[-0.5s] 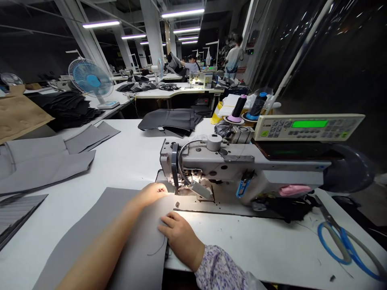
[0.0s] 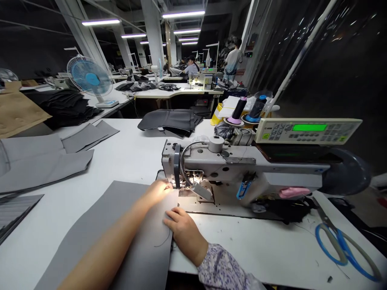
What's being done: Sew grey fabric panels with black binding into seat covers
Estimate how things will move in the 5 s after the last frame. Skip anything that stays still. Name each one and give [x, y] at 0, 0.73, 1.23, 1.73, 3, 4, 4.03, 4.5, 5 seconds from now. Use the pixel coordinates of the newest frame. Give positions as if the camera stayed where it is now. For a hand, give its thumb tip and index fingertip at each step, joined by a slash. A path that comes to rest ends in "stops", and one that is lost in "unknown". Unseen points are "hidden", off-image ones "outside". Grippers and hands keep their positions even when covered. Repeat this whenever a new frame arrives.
grey and black fabric panel: [114, 235] [111, 237] [114, 231] [122, 223] [133, 202] stops
small black fastener tab: hidden [175, 239] [176, 231] [177, 211] [180, 192] hidden hidden hidden hidden
right hand: [170, 221]/[163, 224] [179, 246]/[174, 244] [178, 227]/[177, 234] [178, 219]/[179, 226] [179, 202]/[177, 195] [186, 219]/[183, 217] [182, 222]/[179, 220] [156, 237]/[157, 216] [156, 237]/[157, 218]

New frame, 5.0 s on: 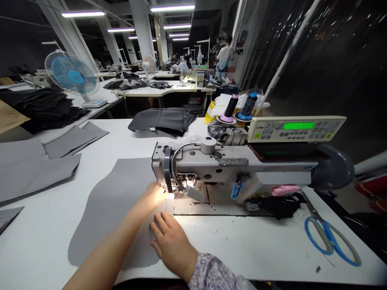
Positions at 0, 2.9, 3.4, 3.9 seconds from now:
grey and black fabric panel: [122, 209] hidden [127, 185] [127, 185]
black binding strip: hidden hidden [191, 214] [96, 210]
right hand: [150, 244]/[151, 224] outside [185, 275]/[193, 284] [118, 245]/[125, 229]

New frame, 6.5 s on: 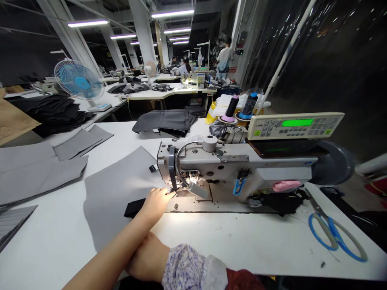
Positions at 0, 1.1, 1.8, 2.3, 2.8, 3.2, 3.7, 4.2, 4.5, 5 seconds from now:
grey and black fabric panel: [124, 193] [112, 219] [124, 200] [125, 191] [127, 188] [119, 204] [111, 225] [111, 236] [118, 234] [121, 222]
black binding strip: [137, 207] [173, 195] [172, 193] [173, 195] [173, 194] [155, 154] [143, 165] [135, 169] [133, 169] [134, 164]
small black fastener tab: [152, 168] [140, 177] [145, 163] [144, 158] [142, 156] [127, 165] [107, 188] [102, 201] [104, 203] [110, 193]
left hand: [163, 199]/[174, 194] [166, 214]/[173, 207] [168, 202]/[174, 201] [167, 207]/[172, 203] [169, 202]/[171, 202] [167, 200]/[174, 198] [172, 198]/[174, 197] [160, 212]/[167, 206] [166, 205]/[173, 200] [169, 195]/[171, 193]
right hand: [120, 258]/[120, 255] [163, 273]/[159, 254] [145, 242]/[139, 239] [133, 238]/[131, 217] [136, 227]/[134, 216] [143, 231]/[138, 224] [156, 242]/[154, 224] [163, 247]/[164, 220] [176, 227]/[168, 219] [178, 214]/[169, 206]

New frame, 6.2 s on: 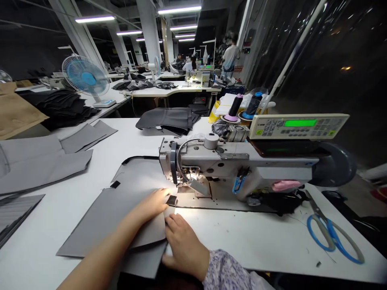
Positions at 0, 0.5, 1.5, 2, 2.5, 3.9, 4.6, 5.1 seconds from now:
grey and black fabric panel: [121, 209] [120, 210] [129, 207] [128, 207] [128, 206] [130, 207] [130, 204] [131, 199]
small black fastener tab: [115, 184] [115, 184] [116, 183] [116, 183] [116, 183] [116, 182] [117, 181] [119, 176]
small black fastener tab: hidden [173, 197] [183, 189] hidden hidden hidden hidden hidden
right hand: [163, 249]/[163, 231] [171, 218]/[167, 219] [192, 195]/[187, 191] [209, 176]/[212, 175] [202, 196]/[208, 179] [181, 209]/[174, 201] [173, 214]/[168, 202] [172, 213]/[169, 197]

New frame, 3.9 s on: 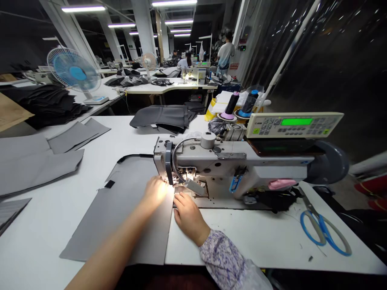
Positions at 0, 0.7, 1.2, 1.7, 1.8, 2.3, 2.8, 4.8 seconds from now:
grey and black fabric panel: [124, 209] [125, 206] [126, 201] [125, 202] [125, 201] [130, 197] [133, 186] [140, 161]
black binding strip: [133, 155] [134, 154] [135, 152] [135, 152] [134, 152] [134, 152] [137, 146] [144, 133]
small black fastener tab: [109, 184] [110, 182] [113, 177] [113, 178] [112, 178] [114, 177] [117, 168] [126, 149]
right hand: [178, 209]/[171, 201] [170, 215]/[164, 202] [169, 214]/[166, 197] [168, 214]/[165, 197] [168, 215]/[166, 197] [166, 226]/[161, 210] [169, 236]/[162, 228] unknown

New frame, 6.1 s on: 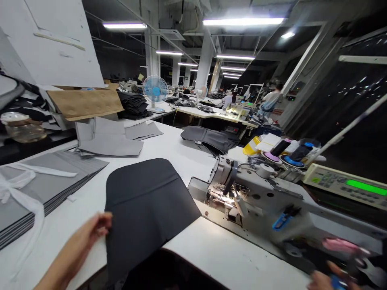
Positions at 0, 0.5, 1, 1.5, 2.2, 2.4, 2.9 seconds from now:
grey and black fabric panel: [147, 211] [159, 210] [136, 195] [138, 195] [138, 196] [139, 197] [139, 208]
blue-handled scissors: hidden [184, 231] [162, 238] [166, 238] [161, 234] [161, 236] [159, 263]
left hand: [104, 220]/[109, 224] [128, 187]/[131, 196] [108, 193]/[118, 197] [109, 196]/[118, 197] [114, 203]/[124, 202] [115, 204]/[125, 204] [105, 215]/[113, 213]

